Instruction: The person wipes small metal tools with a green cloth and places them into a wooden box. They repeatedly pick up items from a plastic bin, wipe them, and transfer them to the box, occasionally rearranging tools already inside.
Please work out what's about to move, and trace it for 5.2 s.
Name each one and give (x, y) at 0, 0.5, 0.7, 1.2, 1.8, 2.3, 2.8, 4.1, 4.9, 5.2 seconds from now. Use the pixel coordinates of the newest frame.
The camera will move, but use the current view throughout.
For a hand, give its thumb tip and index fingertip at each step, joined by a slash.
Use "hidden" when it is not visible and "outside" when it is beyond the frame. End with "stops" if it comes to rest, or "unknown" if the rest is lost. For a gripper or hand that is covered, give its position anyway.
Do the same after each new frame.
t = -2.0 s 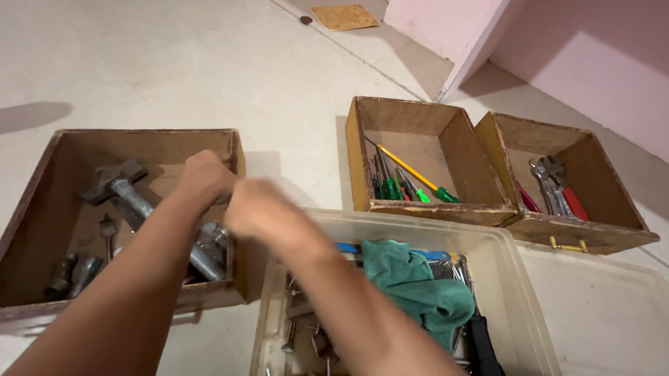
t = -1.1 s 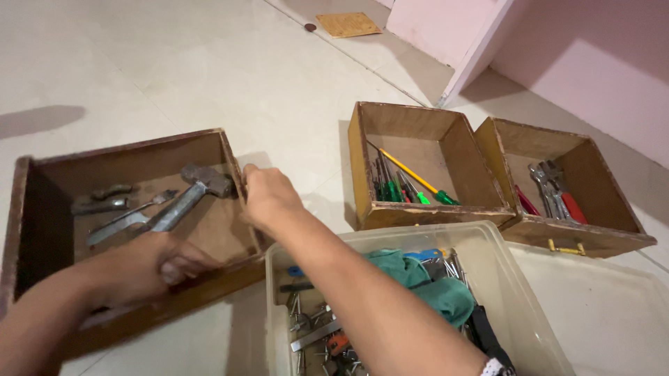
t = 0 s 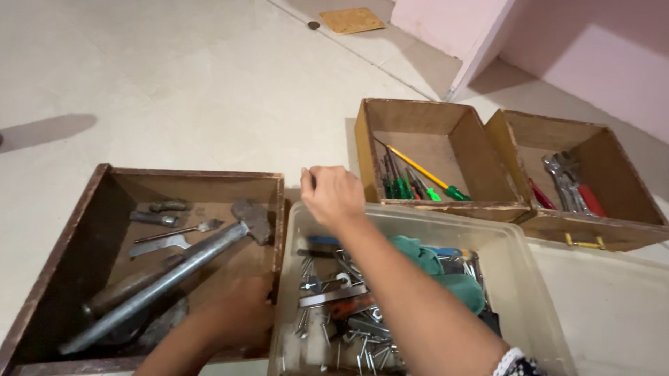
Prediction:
green cloth: (444, 277) (444, 277) (444, 277) (420, 285) (549, 189) (513, 211) (521, 225) stops
flat steel bar: hidden hidden hidden (380, 329) (380, 329) (380, 329) (375, 320) (424, 254) (429, 270) (429, 270)
long bolt with nut: hidden hidden hidden hidden hidden hidden hidden hidden (323, 267) (342, 229)
left hand: (280, 312)/(270, 303) (265, 238)/(259, 218) (318, 223)/(324, 200) (340, 242)/(343, 225) (337, 235)/(340, 223) (346, 245)/(347, 232) (367, 263)/(368, 252) (342, 239)/(345, 228) (323, 222)/(329, 214) (325, 234)/(328, 235)
right hand: (302, 170)/(310, 183) (298, 164)/(309, 172) (328, 178)/(332, 184) (441, 287)/(431, 265) (601, 180)/(598, 160) (516, 233)/(528, 198) (400, 332)/(393, 310) (438, 277)/(444, 264) (334, 274)/(329, 264) (334, 240)/(328, 232)

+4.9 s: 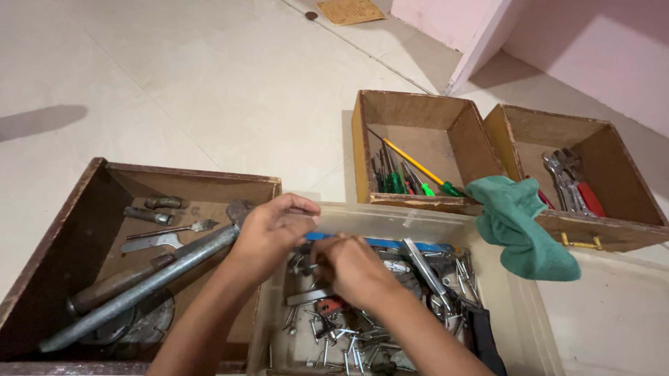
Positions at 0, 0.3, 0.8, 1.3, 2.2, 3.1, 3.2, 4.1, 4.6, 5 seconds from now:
long bolt with nut: (308, 267) (323, 231) (180, 271) (203, 317) stops
left hand: (312, 221)/(318, 213) (313, 233)/(318, 234) (183, 276)/(179, 284) (230, 298)/(215, 298) (244, 260)/(240, 259) (330, 243)/(337, 212) (325, 241)/(330, 210) (227, 246)/(232, 232) (245, 275)/(233, 256) (239, 262)/(235, 259)
right hand: (324, 273)/(320, 263) (322, 240)/(316, 231) (218, 258)/(206, 249) (244, 252)/(216, 246) (331, 232)/(324, 217) (377, 255)/(387, 248) (374, 256)/(387, 250) (240, 233)/(244, 226) (331, 248)/(332, 243) (345, 260)/(339, 250)

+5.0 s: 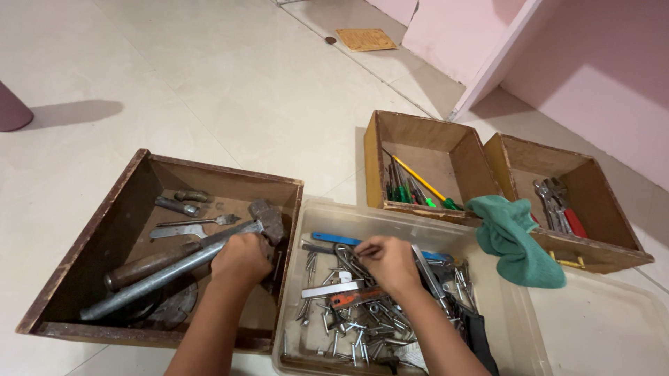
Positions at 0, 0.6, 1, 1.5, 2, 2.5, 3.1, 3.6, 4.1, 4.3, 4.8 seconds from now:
dark thin bolt: hidden hidden (358, 234) (279, 228) hidden hidden hidden hidden hidden hidden hidden
steel screw: hidden hidden hidden hidden hidden hidden hidden hidden (295, 239) (266, 243) hidden
left hand: (263, 253)/(258, 250) (263, 262)/(250, 245) (253, 251)/(253, 244) (273, 218)/(281, 223) (252, 258)/(248, 251) (253, 260)/(254, 254) (248, 251)/(249, 248) (254, 257)/(252, 252) (273, 210)/(281, 233) (274, 225)/(280, 233) (248, 260)/(248, 247)
right hand: (361, 259)/(356, 249) (365, 271)/(358, 266) (359, 232)/(356, 222) (290, 218)/(287, 208) (366, 229)/(367, 222) (376, 252)/(378, 244) (368, 319)/(378, 308) (370, 328)/(380, 306) (299, 236)/(305, 235) (285, 232)/(291, 228) (384, 262)/(388, 254)

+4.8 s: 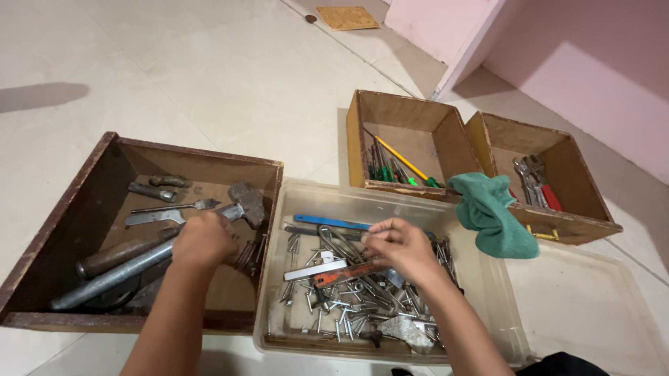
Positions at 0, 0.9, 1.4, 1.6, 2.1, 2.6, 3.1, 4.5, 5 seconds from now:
left hand: (229, 243)/(230, 230) (238, 246)/(229, 241) (246, 266)/(229, 265) (250, 267)/(235, 270) (236, 228)/(219, 224) (296, 191)/(293, 187) (346, 226)/(340, 220) (227, 233)/(225, 233) (226, 231)/(218, 232)
right hand: (366, 238)/(370, 231) (373, 251)/(377, 246) (393, 252)/(397, 245) (393, 255)/(397, 249) (386, 258)/(386, 250) (371, 305)/(361, 299) (364, 317)/(354, 301) (341, 265)/(336, 257) (356, 273)/(352, 262)

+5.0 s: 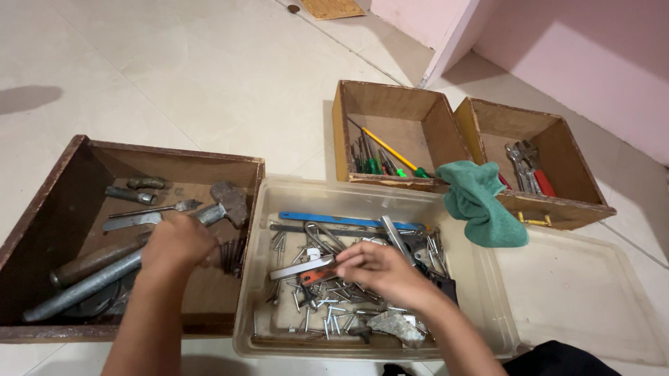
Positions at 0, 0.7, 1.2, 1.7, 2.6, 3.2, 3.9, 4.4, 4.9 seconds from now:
flat steel bar: (396, 240) (390, 230) (318, 219) (315, 226) hidden hidden hidden (281, 242) (281, 242)
left hand: (208, 235)/(200, 236) (293, 193)/(287, 192) (311, 219)/(306, 207) (302, 226)/(304, 214) (305, 229)/(308, 211) (307, 230)/(308, 212) (310, 209)/(308, 195) (228, 200)/(230, 197) (205, 243)/(188, 233)
right hand: (341, 274)/(337, 263) (392, 251)/(399, 238) (310, 249)/(315, 234) (310, 247)/(312, 232) (415, 282)/(424, 263) (388, 241)/(394, 229) (330, 221)/(338, 207) (302, 234)/(308, 209) (319, 260)/(320, 237)

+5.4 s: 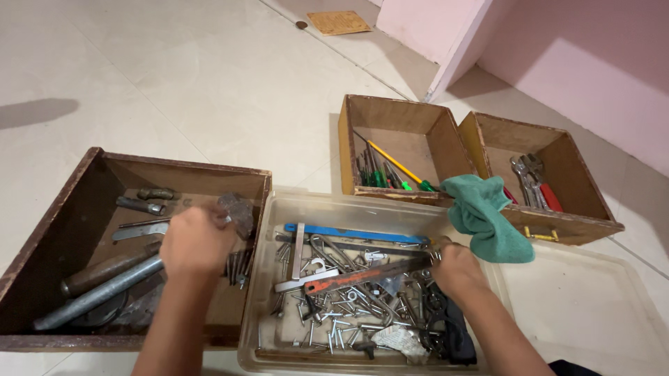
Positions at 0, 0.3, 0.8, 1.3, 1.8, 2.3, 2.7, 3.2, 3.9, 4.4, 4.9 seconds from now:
small steel bolt: hidden hidden hidden (324, 230) (284, 245) (247, 259) (219, 270) stops
small steel bolt: hidden hidden hidden hidden hidden hidden (324, 265) (247, 244) (229, 259) (216, 270) (216, 270)
left hand: (235, 223)/(217, 224) (238, 211)/(236, 199) (275, 207)/(277, 188) (317, 238)/(322, 219) (204, 230)/(218, 218) (211, 253)/(218, 246) (237, 227)/(230, 224) (238, 240)/(241, 237) (206, 275)/(182, 261) (224, 210)/(219, 208) (368, 235)/(362, 221)
right hand: (439, 261)/(439, 243) (434, 258)/(435, 244) (392, 236)/(396, 227) (334, 230)/(335, 218) (361, 309)/(359, 296) (360, 313)/(357, 302) (327, 271)/(323, 258) (285, 235)/(285, 219) (333, 261)/(328, 253) (395, 257)/(393, 250) (417, 286)/(414, 278)

